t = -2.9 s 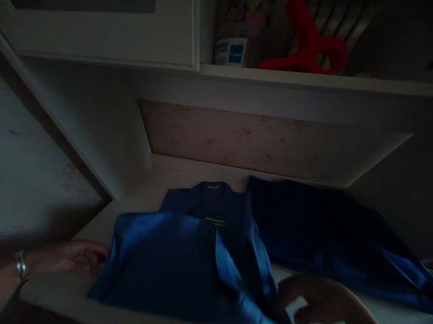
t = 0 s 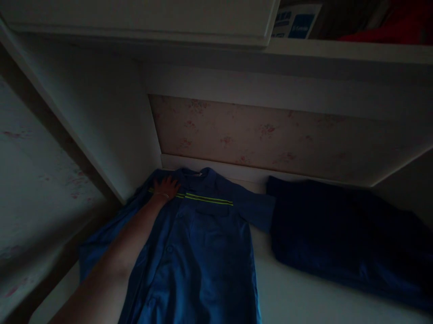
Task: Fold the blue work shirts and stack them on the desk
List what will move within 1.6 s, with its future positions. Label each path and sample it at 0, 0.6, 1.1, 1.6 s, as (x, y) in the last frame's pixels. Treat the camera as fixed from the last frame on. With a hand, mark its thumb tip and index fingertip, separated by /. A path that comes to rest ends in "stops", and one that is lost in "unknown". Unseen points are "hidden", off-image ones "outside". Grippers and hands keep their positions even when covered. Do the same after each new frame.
blue work shirt with thin double yellow stripe: (189, 243) (176, 254) (187, 232) (187, 232)
navy work shirt with wide reflective stripe: (345, 234) (345, 234) (345, 234) (363, 241)
left hand: (180, 185)/(180, 179) (72, 320)/(77, 310) (207, 268)/(206, 251) (235, 246)/(235, 233)

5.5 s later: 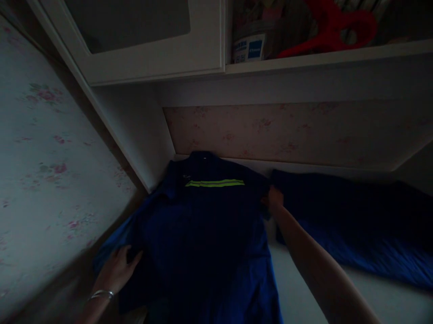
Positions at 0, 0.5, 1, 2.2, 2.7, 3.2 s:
navy work shirt with wide reflective stripe: (200, 234) (200, 218) (201, 203) stops
navy work shirt with yellow-grey reflective stripe: (352, 225) (352, 225) (352, 225) (367, 222) (376, 268) outside
right hand: (268, 186)/(261, 188) (258, 266)/(256, 240) (274, 301)/(258, 290) (289, 170)/(285, 171) outside unknown

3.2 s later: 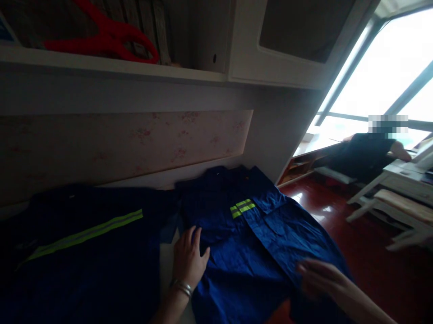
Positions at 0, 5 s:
navy work shirt with yellow-grey reflective stripe: (264, 243) (94, 244)
left hand: (206, 247)/(203, 231) (179, 258)/(177, 250)

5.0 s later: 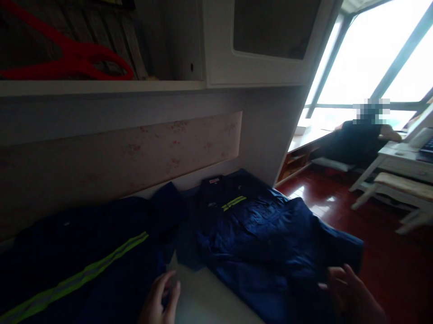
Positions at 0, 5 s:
left hand: (182, 280)/(179, 270) (178, 291)/(180, 277)
right hand: (323, 265)/(316, 268) (278, 274)/(280, 285)

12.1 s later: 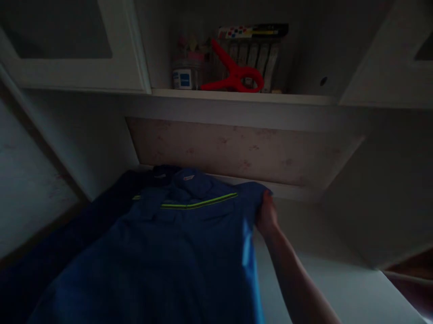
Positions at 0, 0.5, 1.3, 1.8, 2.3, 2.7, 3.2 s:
blue NJPC work shirt: (176, 257) (224, 281) (216, 264) (223, 259) (223, 259) (223, 252) (223, 260)
right hand: (263, 192)/(255, 192) (316, 251)/(319, 247) (262, 243)/(265, 233) (281, 271)/(282, 258) (281, 224)/(284, 218) (302, 226)/(306, 226) (303, 225)/(303, 220)

